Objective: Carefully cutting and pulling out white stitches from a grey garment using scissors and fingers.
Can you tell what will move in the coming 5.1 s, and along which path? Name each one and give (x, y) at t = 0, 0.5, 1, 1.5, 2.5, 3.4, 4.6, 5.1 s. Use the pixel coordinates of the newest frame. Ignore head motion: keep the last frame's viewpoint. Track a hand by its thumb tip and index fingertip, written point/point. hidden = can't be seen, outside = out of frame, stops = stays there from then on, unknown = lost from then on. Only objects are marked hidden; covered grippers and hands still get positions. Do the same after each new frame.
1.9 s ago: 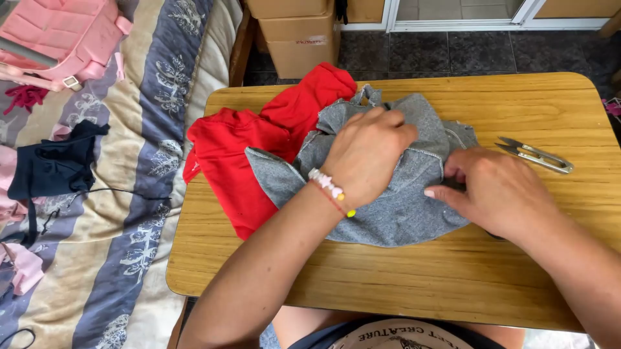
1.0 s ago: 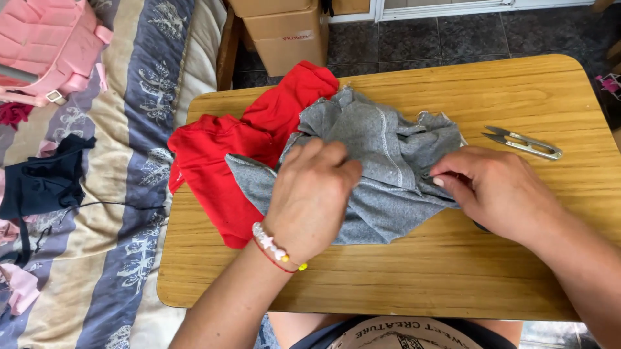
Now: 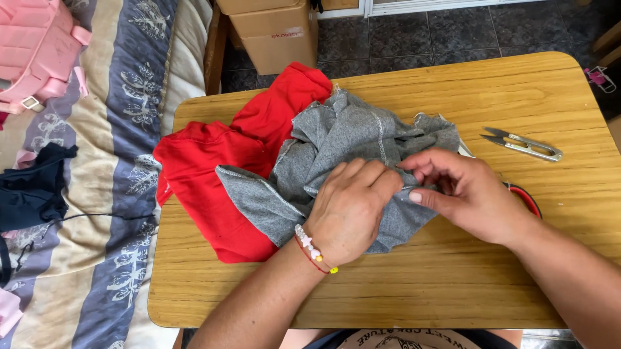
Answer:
grey garment with white stitching: (349, 153) (350, 150) (349, 152) (354, 152) (353, 153) (352, 163) (357, 165) (352, 167)
black and red handled scissors: (519, 194) (519, 194) (519, 194) (519, 194) (519, 194) (519, 194) (492, 190) (541, 215)
left hand: (381, 196)/(392, 193) (380, 184)/(390, 181) (386, 186)/(392, 184) (412, 201)/(407, 186) (396, 191)/(399, 194) (413, 197)/(409, 206) (417, 210)/(419, 204) (418, 214)/(416, 204)
right hand: (409, 198)/(401, 170) (428, 179)/(425, 172) (428, 203)/(417, 168) (432, 201)/(425, 184) (432, 193)/(432, 196) (421, 207)/(425, 206) (498, 221)/(526, 208) (570, 255)/(580, 237)

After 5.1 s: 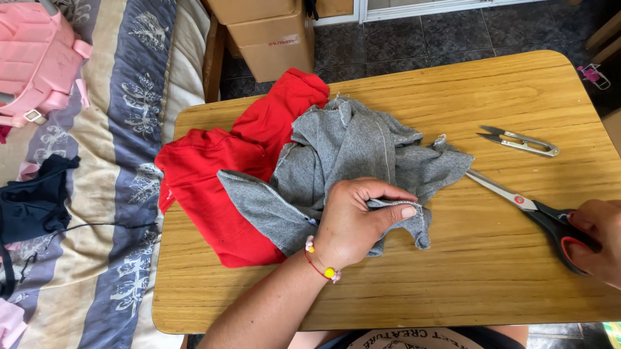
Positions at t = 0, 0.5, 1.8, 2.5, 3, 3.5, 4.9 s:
black and red handled scissors: (539, 210) hidden (473, 220) (471, 218) (474, 218) (471, 218) (476, 215)

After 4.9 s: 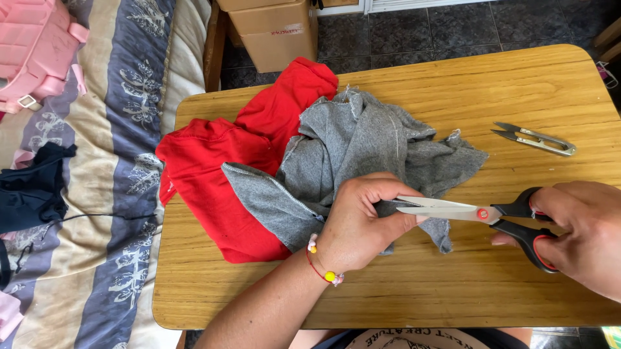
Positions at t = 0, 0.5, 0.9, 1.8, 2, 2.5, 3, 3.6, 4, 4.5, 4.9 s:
black and red handled scissors: (491, 214) (488, 216) (489, 216) (492, 215) (491, 215) (490, 216) (517, 212) (531, 210) (520, 218) (502, 223) (493, 222)
left hand: (427, 215)/(429, 206) (426, 215)/(426, 208) (422, 218)/(424, 207) (428, 216)/(425, 210) (428, 216)/(426, 208) (429, 218)/(427, 212) (394, 207)/(397, 202) (380, 198)/(395, 196) (417, 209)/(422, 194) (418, 200)/(420, 210) (428, 215)/(422, 219)
right hand: (521, 226)/(535, 220) (492, 245)/(531, 218) (493, 242)/(531, 219) (505, 229)/(532, 217) (502, 232)/(530, 219) (518, 228)/(525, 226) (512, 250)/(573, 240) (523, 245)/(575, 241) (516, 253)/(576, 242) (501, 253)/(548, 252) (493, 253)/(534, 252)

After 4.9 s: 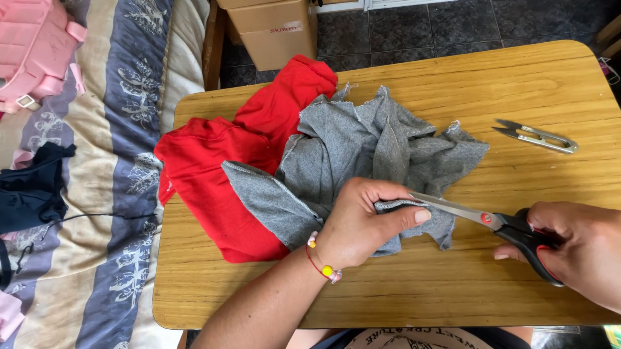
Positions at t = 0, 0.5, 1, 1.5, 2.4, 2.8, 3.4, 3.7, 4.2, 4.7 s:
left hand: (429, 215)/(423, 219) (424, 219)/(431, 211) (426, 217)/(428, 215) (427, 227)/(432, 217) (422, 220)/(428, 211) stops
right hand: (495, 253)/(536, 251) (490, 261)/(524, 238) (491, 251)/(534, 243) (488, 251)/(518, 227) (493, 241)/(531, 231) (487, 250)/(520, 219) (495, 241)/(537, 226) (490, 241)/(527, 221) (488, 249)/(525, 222) (491, 243)/(528, 215)

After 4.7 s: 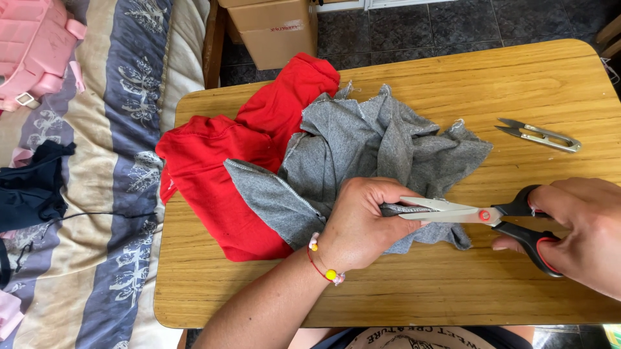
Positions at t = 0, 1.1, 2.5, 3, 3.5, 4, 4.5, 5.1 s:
black and red handled scissors: (492, 215) (487, 214) (486, 212) (497, 205) (517, 203) (499, 214) (495, 216) (487, 218)
left hand: (427, 219)/(433, 207) (426, 212)/(429, 205) (427, 216)/(431, 210) (422, 204)/(428, 194) (404, 188)/(412, 187) (425, 209)/(427, 199) (430, 216)/(429, 205) (426, 220)/(430, 210)
right hand: (493, 240)/(530, 212) (486, 243)/(522, 217) (487, 237)/(525, 207) (501, 223)/(536, 210) (520, 230)/(583, 229) (496, 241)/(548, 230) (491, 244)/(544, 235) (486, 252)/(526, 223)

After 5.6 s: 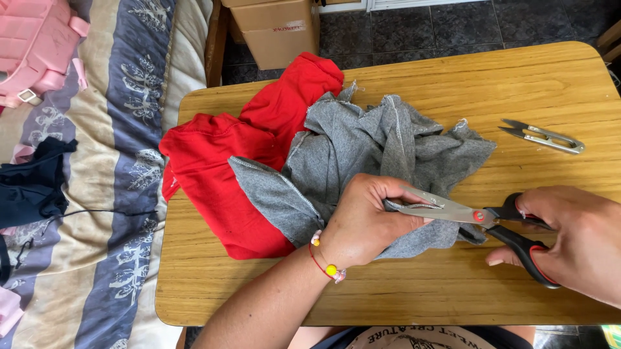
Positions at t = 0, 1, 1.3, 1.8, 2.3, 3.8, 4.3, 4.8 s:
grey garment with white stitching: (363, 162) (363, 163) (363, 163) (364, 163) (363, 163) (362, 164) (361, 163) (374, 154)
black and red handled scissors: (487, 217) (484, 216) (483, 217) (491, 215) (485, 215) (487, 215) (493, 213) (531, 210)
left hand: (430, 218)/(433, 210) (429, 221)/(433, 214) (432, 222)/(435, 215) (426, 215)/(428, 206) (430, 220)/(431, 214) (434, 220)/(434, 212) (428, 219)/(426, 209) (381, 194)/(407, 187)
right hand: (488, 260)/(520, 224) (485, 255)/(525, 220) (485, 252)/(525, 215) (489, 246)/(534, 227) (486, 248)/(529, 220) (488, 253)/(523, 215) (493, 241)/(537, 222) (520, 240)/(563, 227)

